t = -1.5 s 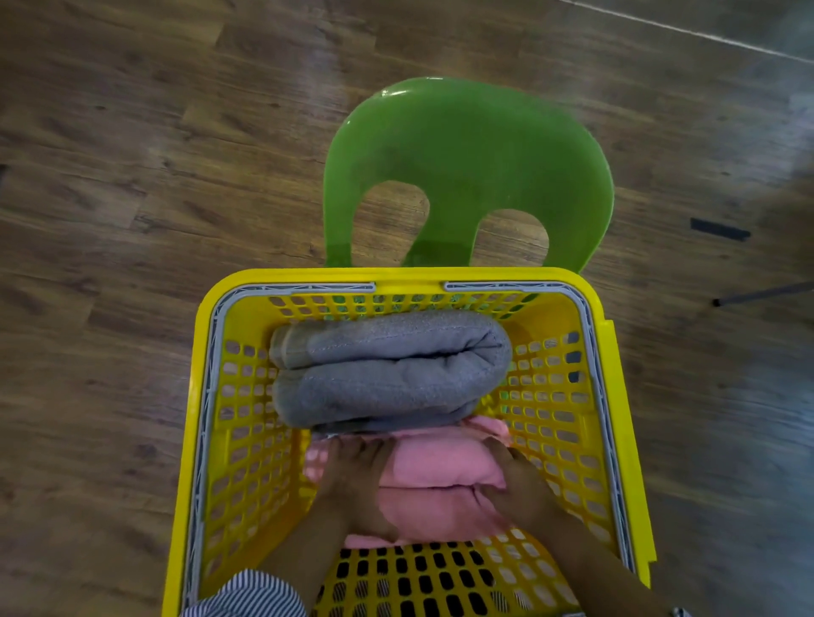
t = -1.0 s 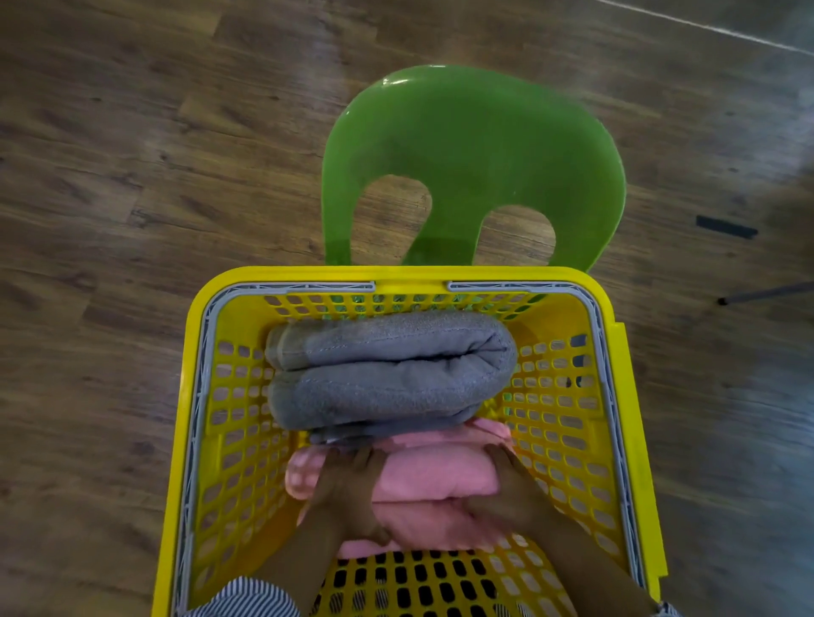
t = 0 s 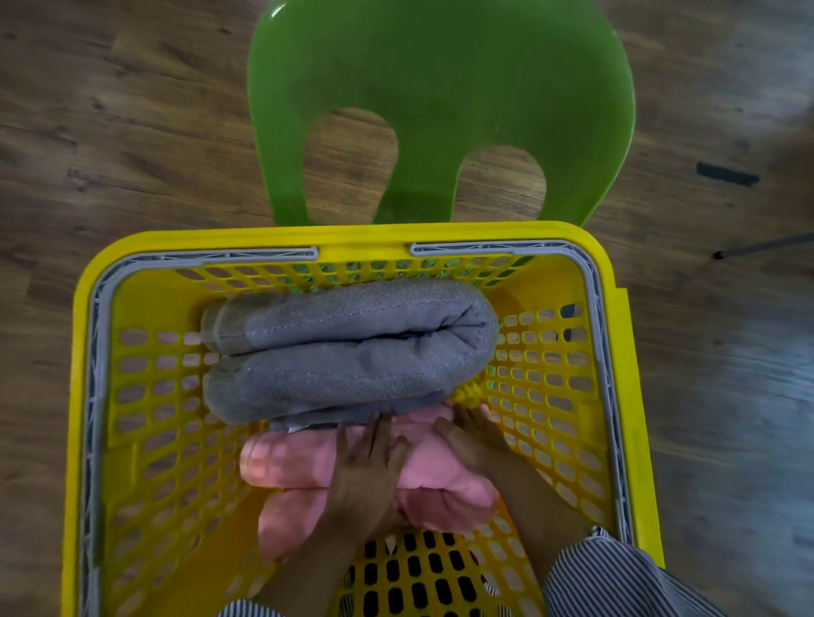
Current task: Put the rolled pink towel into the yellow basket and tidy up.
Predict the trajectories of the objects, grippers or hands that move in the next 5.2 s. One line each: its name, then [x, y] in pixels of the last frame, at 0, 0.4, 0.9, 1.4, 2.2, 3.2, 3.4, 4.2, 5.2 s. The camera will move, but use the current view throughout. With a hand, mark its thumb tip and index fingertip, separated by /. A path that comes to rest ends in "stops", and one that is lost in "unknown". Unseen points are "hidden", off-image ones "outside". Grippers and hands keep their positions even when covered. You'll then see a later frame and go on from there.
rolled pink towel: [371, 483] [369, 485] [366, 487] [367, 485] [375, 487] [377, 464] [377, 464] [366, 461] [361, 440]
rolled gray towel: [350, 350] [350, 350] [350, 350] [350, 350] [350, 350] [383, 335] [378, 334] [368, 332] [368, 332]
left hand: [398, 521]/[392, 451] [405, 516]/[382, 443] [318, 457]/[322, 459] [325, 470]/[317, 450] [340, 474]/[329, 437] [309, 404]/[311, 330] [296, 419]/[306, 357] [288, 458]/[306, 434] [258, 498]/[282, 459]
right hand: [433, 421]/[443, 419] [441, 426]/[437, 440] [362, 506]/[372, 462] [345, 487]/[359, 455] [439, 466]/[459, 420] [486, 351]/[510, 325] [477, 348]/[502, 329] [446, 460]/[456, 420] [424, 453]/[430, 422]

